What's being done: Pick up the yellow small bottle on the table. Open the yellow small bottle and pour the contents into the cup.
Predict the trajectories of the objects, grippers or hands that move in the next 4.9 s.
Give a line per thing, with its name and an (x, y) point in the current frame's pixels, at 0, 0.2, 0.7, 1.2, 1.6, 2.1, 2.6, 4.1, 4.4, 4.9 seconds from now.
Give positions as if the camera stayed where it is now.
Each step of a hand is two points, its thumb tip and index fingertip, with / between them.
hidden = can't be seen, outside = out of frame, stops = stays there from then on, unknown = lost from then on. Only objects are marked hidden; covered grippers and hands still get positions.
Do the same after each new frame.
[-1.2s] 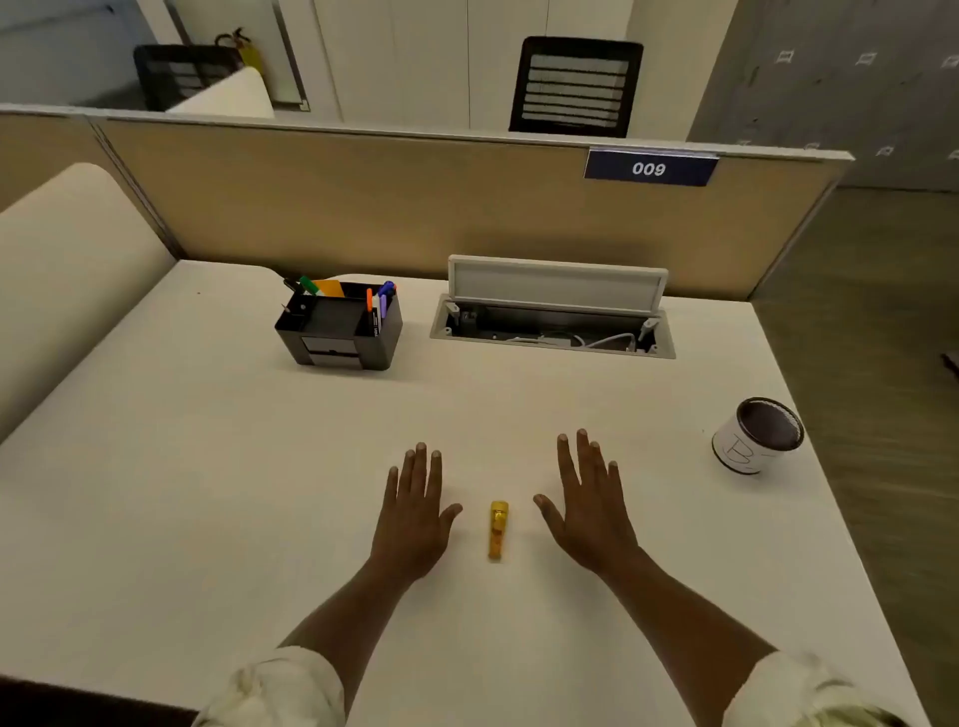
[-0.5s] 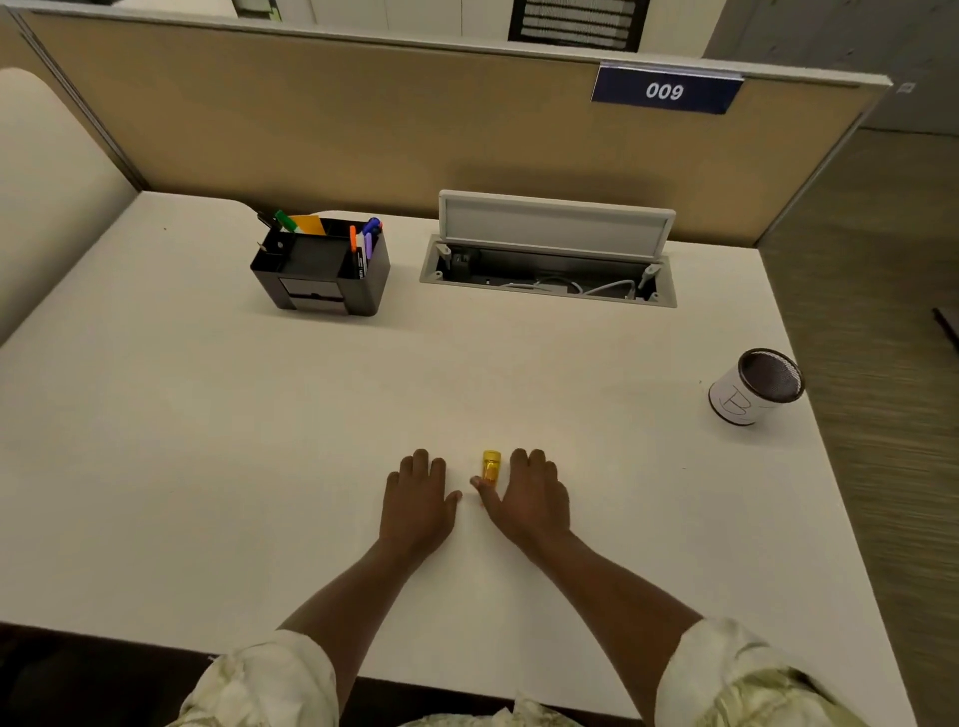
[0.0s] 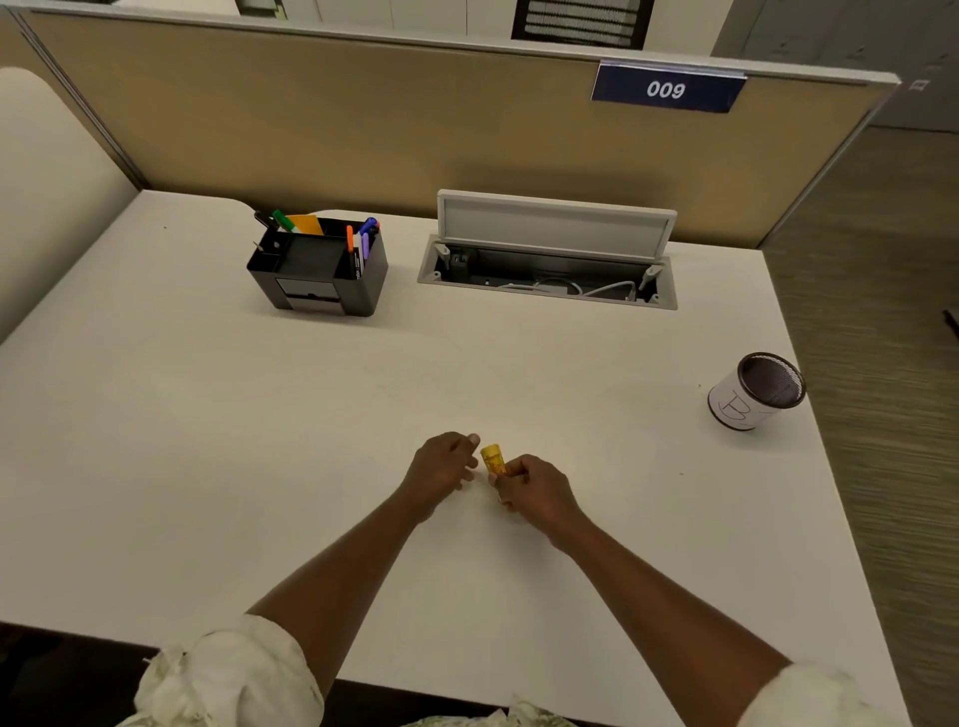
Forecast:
small yellow bottle: (496, 465) (530, 460) (629, 426) (714, 395) (745, 371) (762, 356) (780, 368) (802, 364) (817, 349) (809, 351)
yellow bottle cap: (490, 450) (522, 445) (621, 413) (704, 376) (734, 352) (748, 336) (760, 340) (740, 365) (740, 363) (741, 353)
left hand: (475, 436)/(478, 454) (525, 424)/(520, 447) (617, 405)/(622, 412) (691, 366)/(706, 380) (719, 343)/(736, 355) (733, 326)/(752, 337) (752, 325)/(761, 340) (731, 350)/(732, 362) (728, 350)/(733, 360) (728, 345)/(730, 352)
right hand: (492, 475)/(504, 480) (520, 475)/(537, 472) (623, 430)/(603, 449) (711, 388)/(684, 416) (745, 362)/(706, 389) (759, 346)/(724, 372) (775, 365)/(747, 375) (804, 378)/(800, 347) (811, 363)/(816, 341) (809, 363)/(818, 345)

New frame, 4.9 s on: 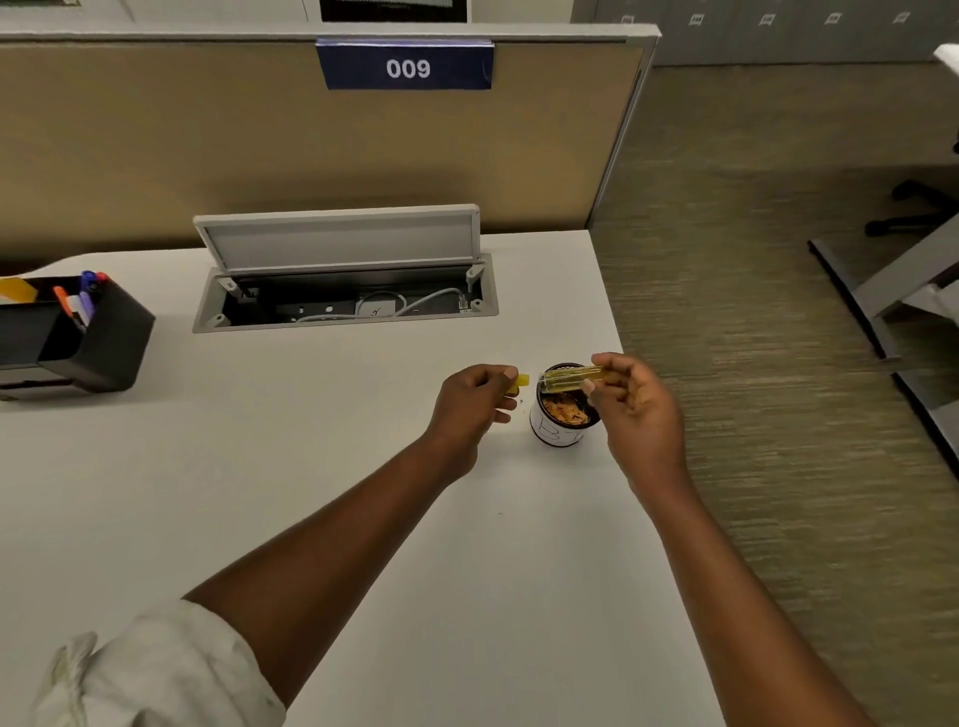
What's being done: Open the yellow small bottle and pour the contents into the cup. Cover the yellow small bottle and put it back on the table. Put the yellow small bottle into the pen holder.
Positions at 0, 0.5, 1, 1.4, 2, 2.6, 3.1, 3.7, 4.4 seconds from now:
small yellow bottle: (572, 378) (490, 414) (413, 450) (350, 474) (254, 467) (110, 448) outside (5, 350) outside
yellow bottle cap: (521, 381) (459, 416) (381, 449) (321, 469) (246, 445) (114, 425) outside (24, 347) outside
left hand: (507, 373)/(516, 377) (452, 403)/(465, 416) (366, 438)/(387, 442) (299, 454)/(332, 458) (270, 490)/(287, 486) (119, 458)/(106, 457) outside outside (101, 530)/(91, 522)
right hand: (587, 384)/(592, 363) (514, 420)/(517, 394) (439, 460)/(438, 435) (378, 483)/(381, 463) (291, 487)/(274, 491) (178, 561)/(203, 490) (159, 579)/(191, 491) (156, 579)/(191, 490) (180, 560)/(200, 493)

